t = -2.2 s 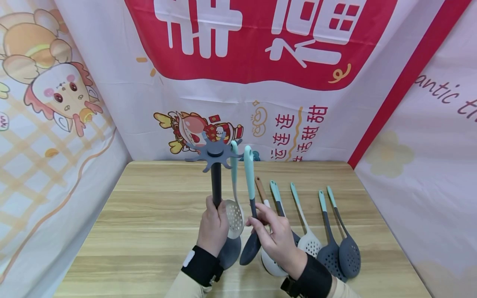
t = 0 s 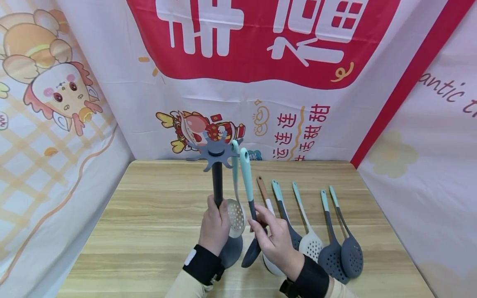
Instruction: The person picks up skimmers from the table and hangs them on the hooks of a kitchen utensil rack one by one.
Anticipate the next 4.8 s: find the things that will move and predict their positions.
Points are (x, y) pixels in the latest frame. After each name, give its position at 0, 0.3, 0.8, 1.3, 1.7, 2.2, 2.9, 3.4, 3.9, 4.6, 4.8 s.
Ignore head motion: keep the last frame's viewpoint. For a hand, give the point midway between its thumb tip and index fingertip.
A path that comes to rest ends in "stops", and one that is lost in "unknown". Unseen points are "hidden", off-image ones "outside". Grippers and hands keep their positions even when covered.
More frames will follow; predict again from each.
dark gray skimmer with mint handle: (253, 209) (254, 209) (254, 209) (253, 210) (251, 210) (248, 208) (244, 205) (243, 206) (244, 201) stops
right hand: (247, 213) (249, 213) (249, 213) (247, 213) (244, 214) (240, 210) (239, 208) (237, 211) (247, 212) (266, 210) (270, 207)

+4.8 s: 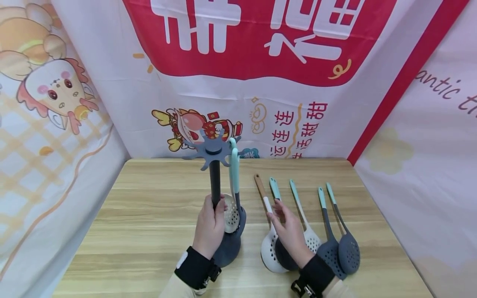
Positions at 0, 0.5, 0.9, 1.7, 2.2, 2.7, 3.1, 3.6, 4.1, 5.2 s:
dark gray skimmer with mint handle: (280, 211) (283, 215) (284, 216) (285, 216) (285, 216) (287, 215) (287, 214) (284, 211) (281, 208) (275, 202)
right hand: (268, 205) (275, 206) (278, 209) (279, 210) (280, 211) (281, 211) (280, 210) (277, 209) (274, 205) (268, 199)

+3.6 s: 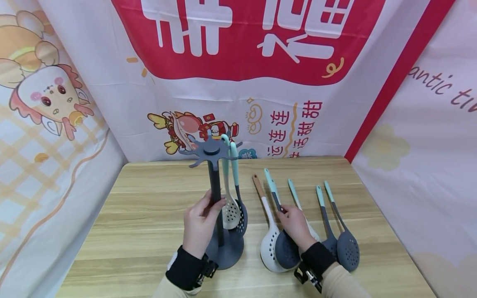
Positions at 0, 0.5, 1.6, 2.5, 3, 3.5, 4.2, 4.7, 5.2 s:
dark gray skimmer with mint handle: (280, 211) (277, 207) (271, 201) (270, 197) (267, 195) (266, 195) (263, 198) stops
right hand: (275, 208) (272, 205) (265, 199) (265, 195) (264, 195) (262, 197) (259, 200) stops

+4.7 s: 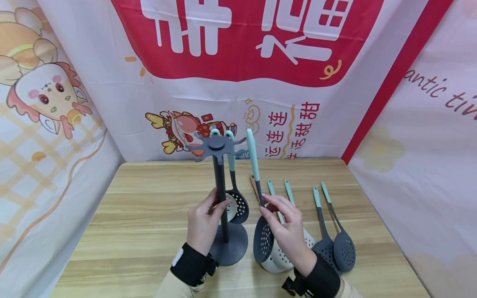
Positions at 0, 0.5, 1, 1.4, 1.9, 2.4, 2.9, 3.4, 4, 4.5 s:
dark gray skimmer with mint handle: (260, 197) (260, 196) (258, 196) (259, 196) (259, 197) (258, 196) (257, 196) (256, 198) (252, 200) (249, 200)
right hand: (257, 201) (257, 201) (256, 200) (256, 201) (257, 203) (256, 202) (256, 202) (253, 203) (249, 204) (246, 205)

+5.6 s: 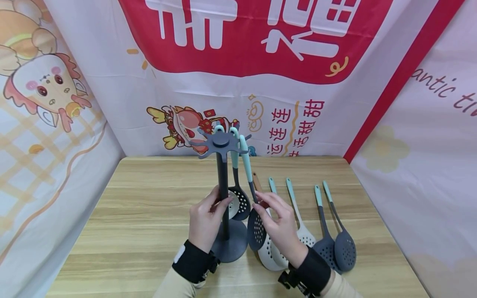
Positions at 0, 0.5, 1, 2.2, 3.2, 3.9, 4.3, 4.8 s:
dark gray skimmer with mint handle: (253, 195) (252, 192) (251, 189) (247, 187) stops
right hand: (250, 198) (249, 195) (248, 192) (245, 192) (253, 200) (284, 203) (289, 205) (292, 208)

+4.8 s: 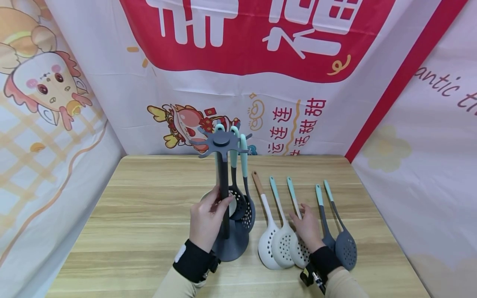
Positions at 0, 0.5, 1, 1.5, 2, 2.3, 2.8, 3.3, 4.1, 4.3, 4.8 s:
white skimmer with mint handle: (300, 215) (303, 217) (302, 215) (301, 212) (300, 205) (295, 200) (290, 196) (289, 193) (289, 192) (288, 194) (288, 196)
left hand: (226, 191) (228, 191) (229, 191) (229, 183) (228, 187) (228, 187) (230, 186) (232, 183) stops
right hand: (293, 207) (294, 209) (294, 210) (293, 207) (290, 199) (285, 193) (279, 191) (278, 191) (274, 192) stops

